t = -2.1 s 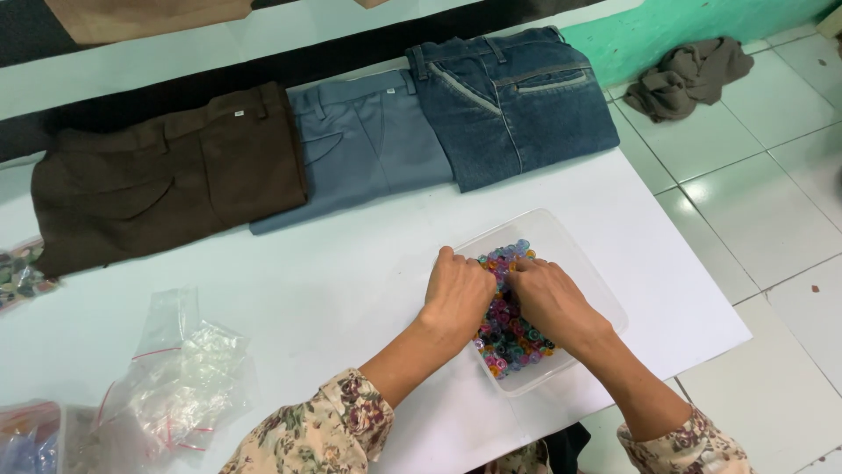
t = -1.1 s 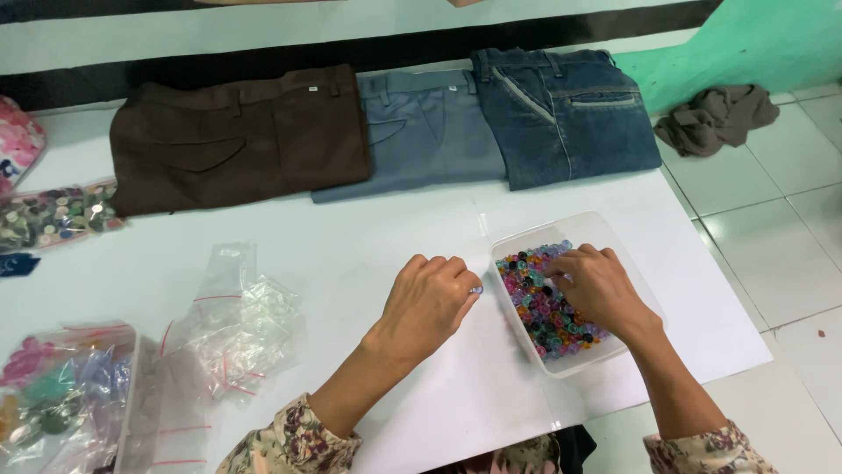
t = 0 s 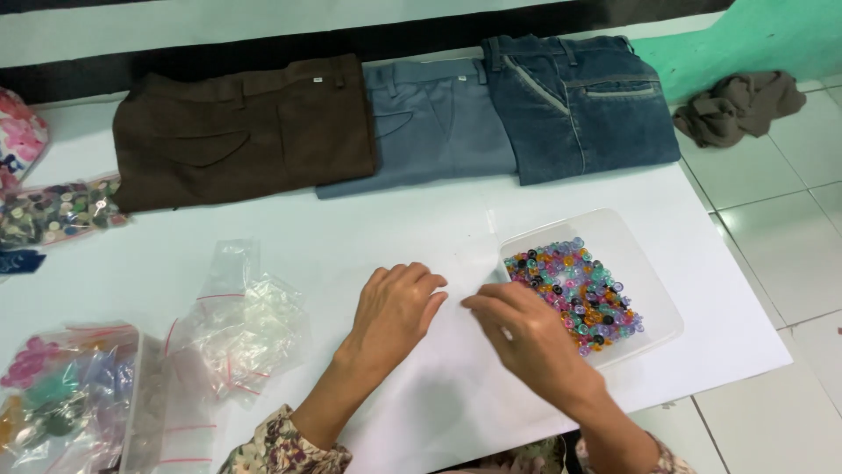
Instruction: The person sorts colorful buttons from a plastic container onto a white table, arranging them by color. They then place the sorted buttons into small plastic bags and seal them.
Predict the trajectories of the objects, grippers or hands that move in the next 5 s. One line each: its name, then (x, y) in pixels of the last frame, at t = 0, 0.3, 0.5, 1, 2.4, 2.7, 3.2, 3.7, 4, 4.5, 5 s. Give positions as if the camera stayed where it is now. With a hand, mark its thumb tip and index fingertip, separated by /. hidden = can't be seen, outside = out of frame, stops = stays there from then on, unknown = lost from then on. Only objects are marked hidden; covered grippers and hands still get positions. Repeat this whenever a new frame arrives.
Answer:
left hand: (440, 298)/(441, 287) (528, 275)/(528, 278) (535, 258)/(536, 269) (534, 266)/(539, 267) (403, 340)/(396, 334) (403, 346)/(396, 324) (505, 308)/(503, 301) (515, 285)/(520, 286) (515, 280)/(521, 282) (524, 278)/(529, 267) (412, 356)/(406, 345)
right hand: (478, 310)/(465, 304) (575, 264)/(569, 259) (569, 273)/(560, 266) (578, 283)/(567, 279) (421, 336)/(418, 326) (426, 340)/(417, 321) (572, 301)/(567, 290) (559, 283)/(549, 279) (557, 284)/(550, 283) (575, 288)/(570, 277) (454, 373)/(453, 355)

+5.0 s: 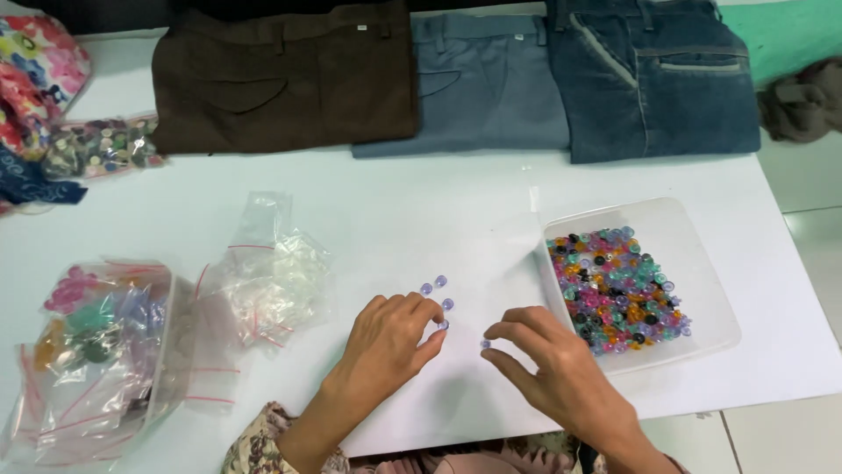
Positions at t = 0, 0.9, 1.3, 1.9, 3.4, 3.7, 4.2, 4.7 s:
translucent purple button: (485, 344) hidden hidden hidden (443, 326) stops
left hand: (440, 330)/(436, 319) (464, 312)/(459, 305) (557, 272)/(563, 274) (564, 262)/(566, 267) (436, 370)/(434, 350) (504, 336)/(501, 333) (579, 272)/(581, 281) (565, 272)/(571, 277)
right hand: (485, 354)/(486, 336) (505, 349)/(502, 330) (607, 259)/(605, 252) (603, 273)/(599, 266) (459, 361)/(458, 346) (538, 370)/(536, 350) (629, 285)/(626, 281) (619, 291)/(617, 290)

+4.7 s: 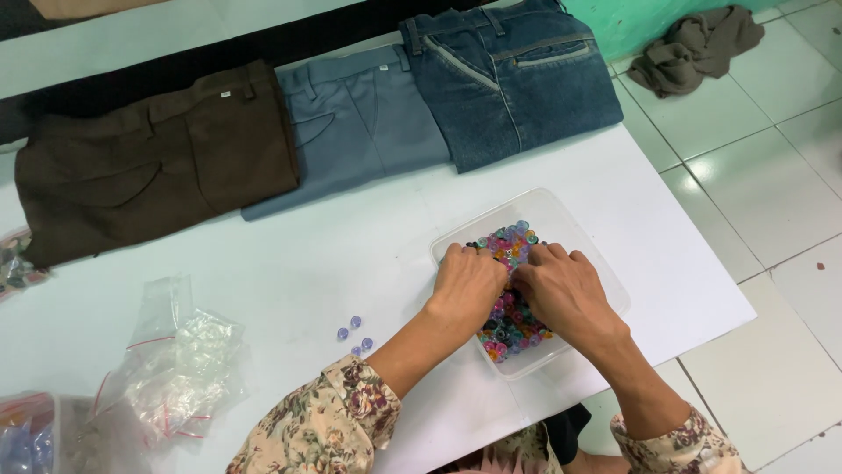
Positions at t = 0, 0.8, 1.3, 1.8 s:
translucent purple button: hidden (411, 317) (350, 425) (347, 426)
translucent purple button: hidden (493, 277) (383, 416) (373, 414)
left hand: (473, 284)/(478, 287) (406, 325)/(405, 313) (352, 428)/(346, 423) (344, 430)/(339, 424)
right hand: (528, 287)/(527, 286) (495, 287)/(494, 274) (387, 420)/(383, 406) (379, 419)/(372, 404)

